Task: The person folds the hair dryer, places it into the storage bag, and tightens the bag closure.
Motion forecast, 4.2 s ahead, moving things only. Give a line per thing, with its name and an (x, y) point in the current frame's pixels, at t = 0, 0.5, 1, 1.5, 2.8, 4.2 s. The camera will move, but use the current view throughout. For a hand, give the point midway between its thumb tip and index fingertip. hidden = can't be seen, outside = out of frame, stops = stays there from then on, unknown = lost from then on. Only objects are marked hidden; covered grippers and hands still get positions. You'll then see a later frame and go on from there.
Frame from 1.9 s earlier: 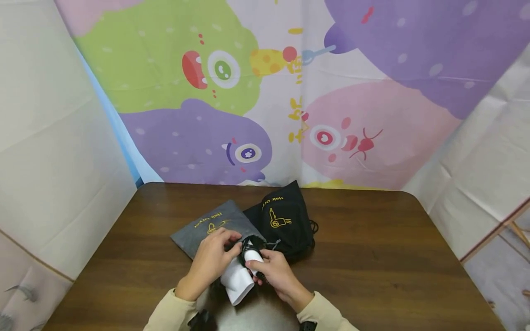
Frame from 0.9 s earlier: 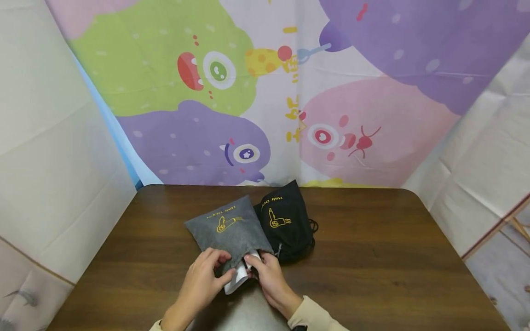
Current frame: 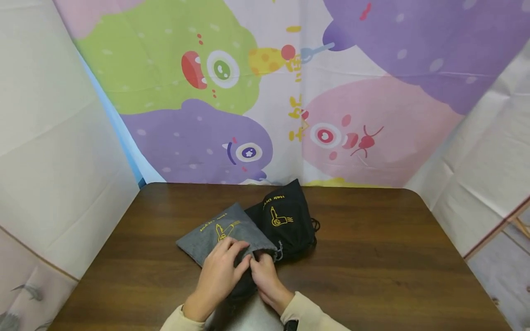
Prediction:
gray drawstring bag: (225, 240) (232, 246) (230, 247) (230, 248) (230, 252) (233, 252)
left hand: (247, 247) (255, 256) (251, 257) (250, 258) (243, 267) (228, 276)

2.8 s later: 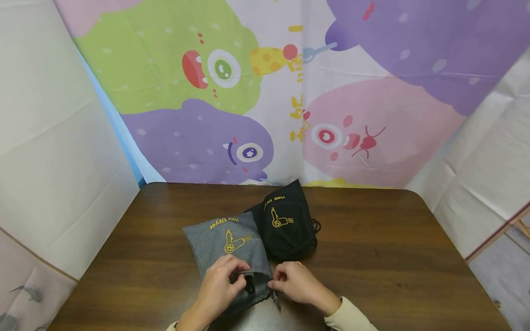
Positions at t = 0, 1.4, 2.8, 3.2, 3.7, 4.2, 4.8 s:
left hand: (243, 268) (229, 277) (221, 292) (211, 295) (191, 289) (211, 258) (228, 246)
right hand: (270, 280) (283, 252) (286, 246) (296, 238) (316, 228) (309, 225) (300, 224)

